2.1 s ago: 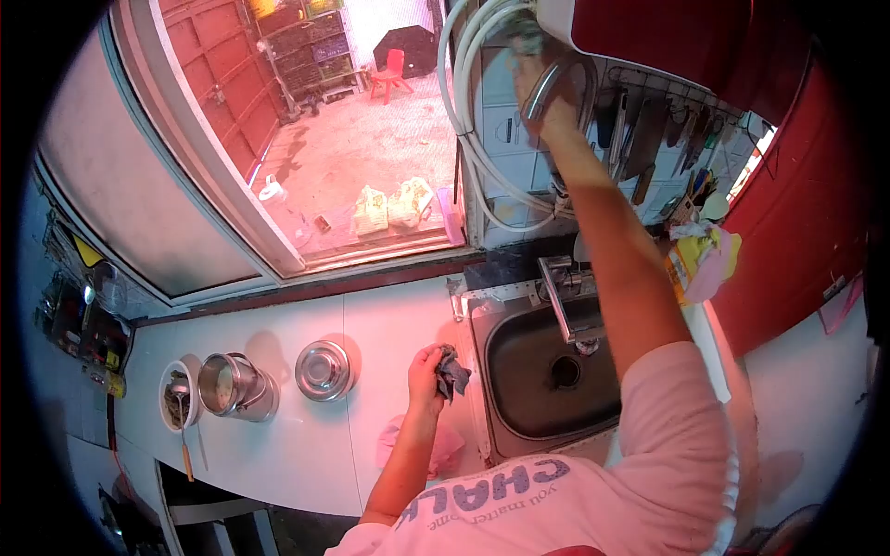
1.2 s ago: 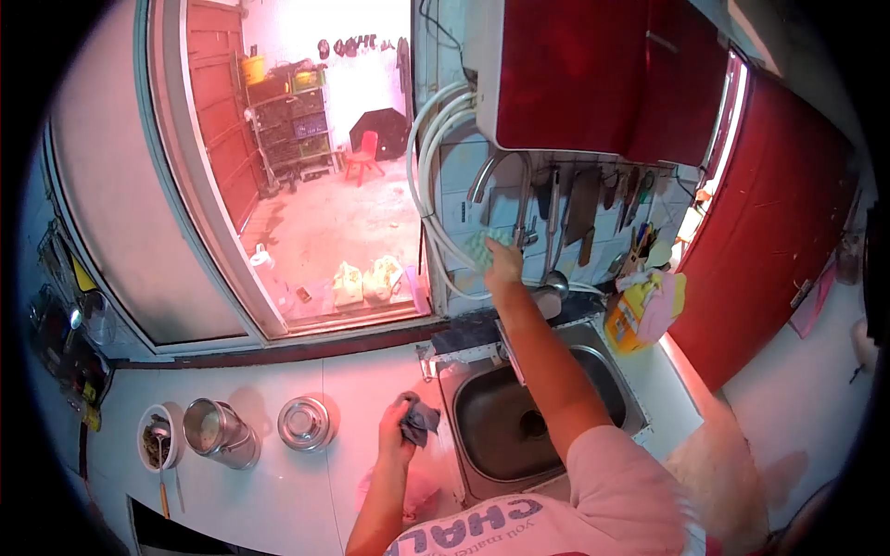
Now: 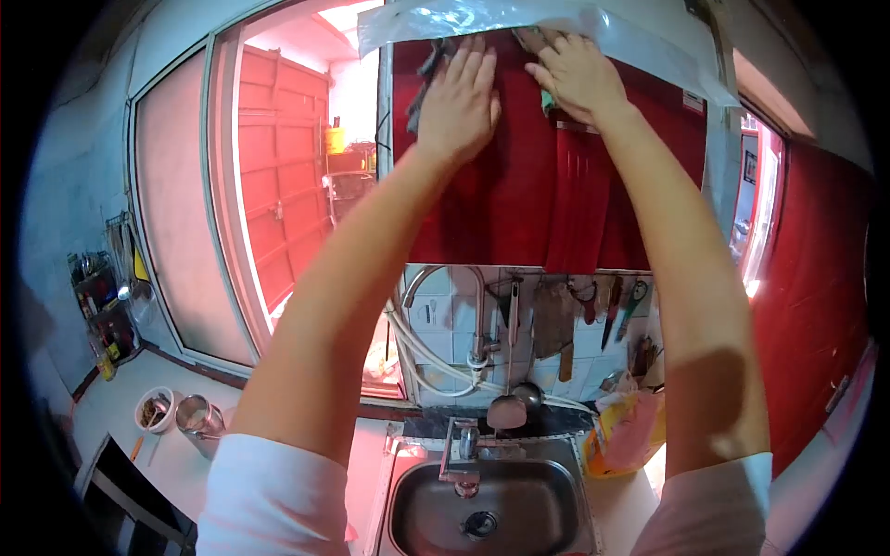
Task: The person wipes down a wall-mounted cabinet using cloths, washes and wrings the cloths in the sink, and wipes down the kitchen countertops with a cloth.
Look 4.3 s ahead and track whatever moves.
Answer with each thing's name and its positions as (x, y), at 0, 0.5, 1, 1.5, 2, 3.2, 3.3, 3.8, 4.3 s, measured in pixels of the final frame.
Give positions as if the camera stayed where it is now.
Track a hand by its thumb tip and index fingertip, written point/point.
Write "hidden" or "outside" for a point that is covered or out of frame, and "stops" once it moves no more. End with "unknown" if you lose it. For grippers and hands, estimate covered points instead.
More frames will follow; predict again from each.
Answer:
green patterned cloth: (545, 72) (531, 100) (498, 24) (603, 90) (649, 114) (632, 141) (631, 143) (645, 197) (577, 149)
gray cloth: (428, 81) (459, 94) (467, 65) (533, 67) (557, 51) (557, 89) (536, 119) (438, 137) (441, 84)
left hand: (495, 95)/(491, 55) (487, 109)/(511, 83) (471, 87)/(465, 58) (534, 87)/(533, 50) (579, 76)/(579, 44) (550, 93)/(549, 58) (557, 175)/(564, 130) (466, 185)/(464, 132) (459, 111)/(455, 64)
right hand: (531, 68)/(544, 52) (521, 155)/(525, 120) (488, 46)/(492, 44) (582, 113)/(587, 80) (637, 115)/(647, 96) (611, 99)/(609, 70) (612, 174)/(618, 142) (639, 228)/(641, 198) (573, 146)/(576, 110)

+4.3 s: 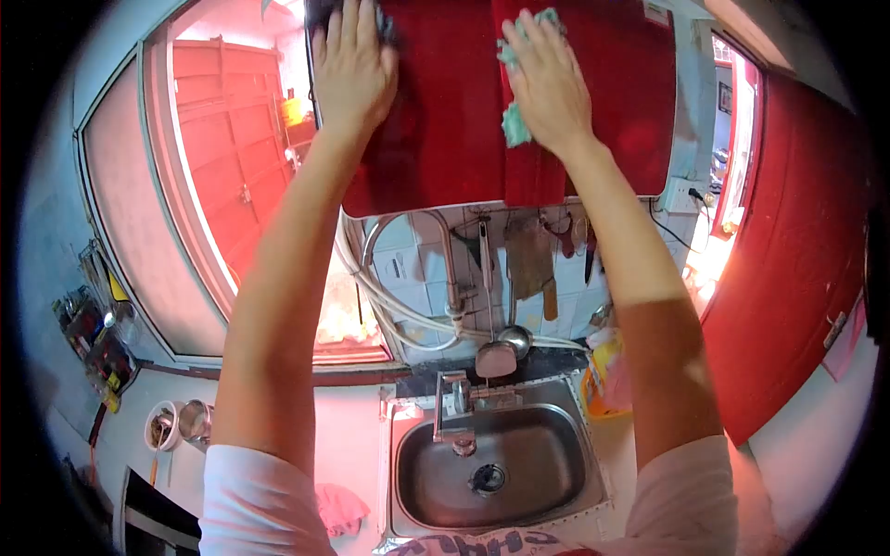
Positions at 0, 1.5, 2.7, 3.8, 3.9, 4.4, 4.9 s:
green patterned cloth: (523, 67) (563, 71) (568, 81) (612, 156) (642, 159) (542, 12) (390, 31)
gray cloth: (356, 22) (508, 49) (512, 66) (474, 133) (402, 105) (447, 62) (324, 140)
left hand: (380, 46)/outside (512, 104)/(526, 65) (525, 121)/(535, 76) (469, 181)/(486, 137) (410, 153)/(415, 109) (446, 117)/(461, 80) (323, 144)/(308, 120)
right hand: (517, 63)/(515, 24) (554, 107)/(538, 67) (560, 106)/(549, 66) (597, 176)/(598, 141) (642, 151)/(655, 126) (539, 41)/(523, 5) (396, 67)/(371, 34)

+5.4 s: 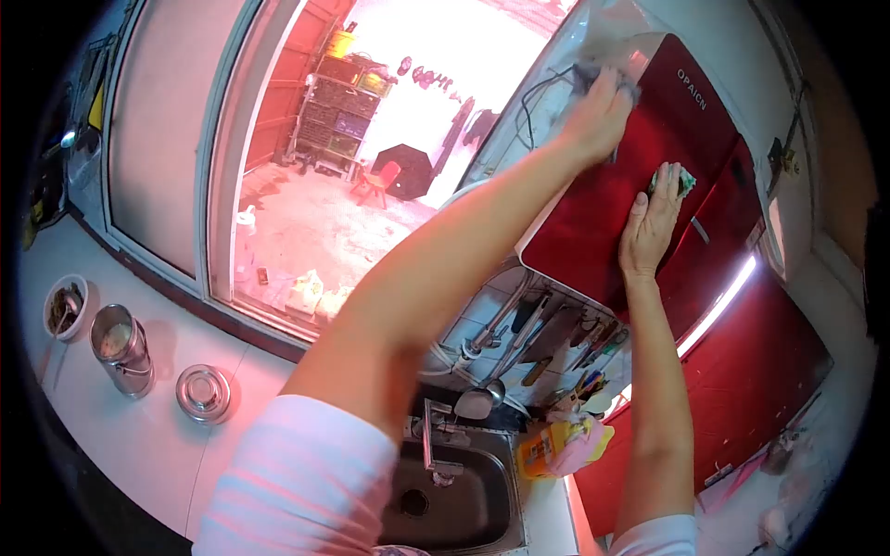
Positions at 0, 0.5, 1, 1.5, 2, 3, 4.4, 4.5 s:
green patterned cloth: (674, 181) (569, 95) (551, 140) (528, 159) (530, 204) (541, 183) (531, 208) (531, 208)
gray cloth: (604, 83) (489, 244) (404, 348) (382, 369) (393, 377) (381, 380) (381, 401) (343, 382)
left hand: (624, 90)/(617, 68) (493, 274)/(499, 243) (389, 350)/(412, 331) (354, 372)/(382, 364) (366, 374)/(392, 366) (356, 377)/(382, 369) (358, 396)/(380, 389) (325, 370)/(343, 360)
right hand: (645, 193)/(665, 163) (585, 129)/(567, 117) (569, 156)/(566, 153) (537, 180)/(541, 179) (532, 203)/(529, 199) (545, 169)/(545, 170) (538, 217)/(547, 210) (548, 211)/(555, 204)

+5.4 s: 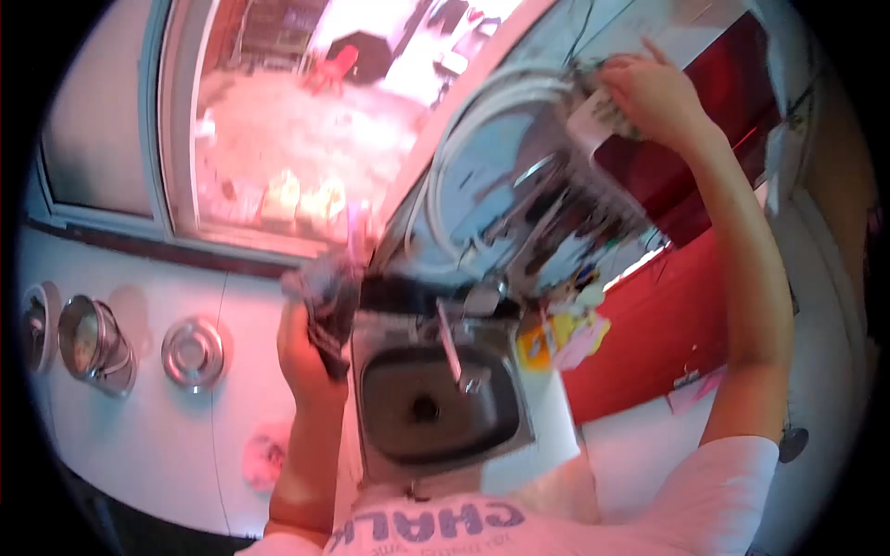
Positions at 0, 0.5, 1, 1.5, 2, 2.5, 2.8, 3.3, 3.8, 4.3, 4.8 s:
green patterned cloth: (609, 100) (650, 53) (648, 37) (652, 16) outside outside (676, 7) (619, 20) outside (559, 181) (619, 378)
gray cloth: (328, 299) (339, 298) (345, 304) (368, 313) (382, 320) (382, 321) (393, 323) (387, 333) (400, 350) (403, 413) (554, 452)
left hand: (297, 296)/(316, 272) (315, 295)/(336, 268) (316, 300)/(340, 273) (340, 307)/(362, 286) (356, 313)/(384, 294) (358, 314)/(382, 296) (367, 321)/(392, 303) (366, 329)/(391, 308) (371, 347)/(401, 325) (377, 412)/(402, 379) (559, 442)/(545, 394)
right hand: (624, 78)/(619, 71) (662, 51)/(666, 47) (644, 37)/(650, 41) (661, 19)/(654, 16) outside outside (668, 33)/(672, 20) (624, 42)/(622, 41) outside (562, 212)/(563, 205) (670, 347)/(631, 334)

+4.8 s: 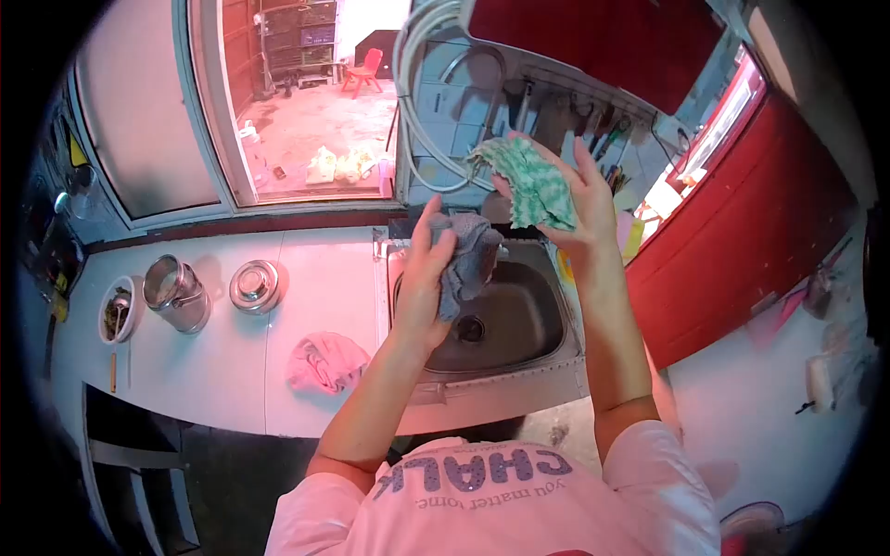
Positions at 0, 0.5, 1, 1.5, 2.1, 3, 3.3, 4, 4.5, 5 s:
green patterned cloth: (528, 181) (634, 273) (652, 269) (614, 209) (625, 75) (601, 254) (604, 259) (597, 289) (605, 288) (589, 286)
gray cloth: (467, 256) (630, 300) (657, 292) (658, 201) (694, 104) (708, 33) (692, 98) (720, 6) (725, 14) (682, 121)
left hand: (447, 228)/(446, 199) (624, 259)/(635, 261) (650, 251)/(653, 253) (614, 199)/(612, 198) (627, 80)/(618, 71) (605, 250)/(590, 242) (607, 254)/(594, 247) (597, 277)/(588, 276) (608, 283)/(598, 284) (591, 282)/(579, 275)
right hand: (576, 139)/(515, 133) (654, 276)/(640, 266) (667, 276)/(662, 268) (655, 193)/(659, 183) (697, 110)/(688, 96) (712, 39)/(696, 19) (702, 104)/(682, 83) (726, 12)/outside (730, 12)/outside (671, 129)/(693, 109)

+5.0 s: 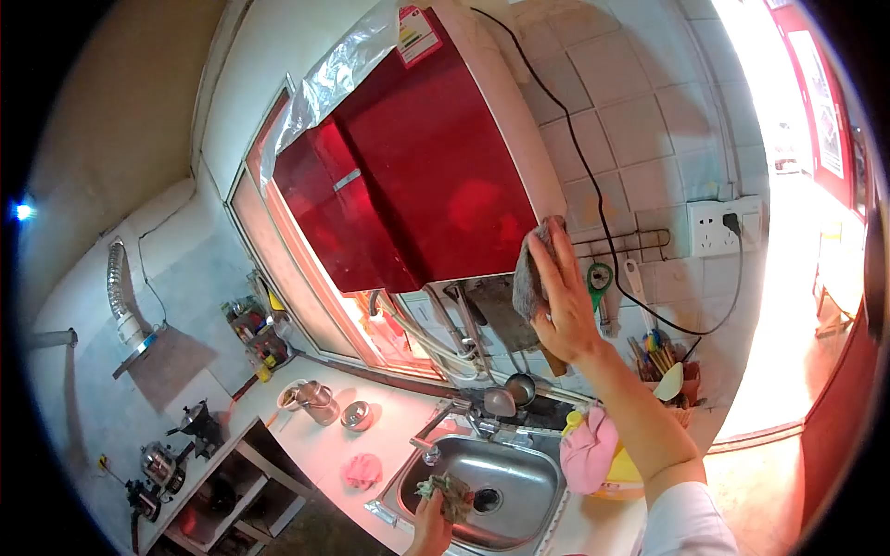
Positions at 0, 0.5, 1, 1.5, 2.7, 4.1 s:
green patterned cloth: (446, 495) (444, 488) (477, 478) (486, 473) (557, 160) (513, 89)
gray cloth: (534, 271) (537, 131) (563, 166) (574, 206) (580, 183) (574, 206)
left hand: (435, 491)/(449, 482) (434, 481)/(447, 475) (469, 471)/(478, 464) (478, 468)/(485, 460) (537, 170)/(543, 160) (474, 74)/(496, 66)
right hand: (528, 297)/(534, 235) (527, 133)/(520, 118) (542, 169)/(536, 162) (564, 215)/(549, 221) (562, 185)/(550, 181) (561, 219)/(552, 199)

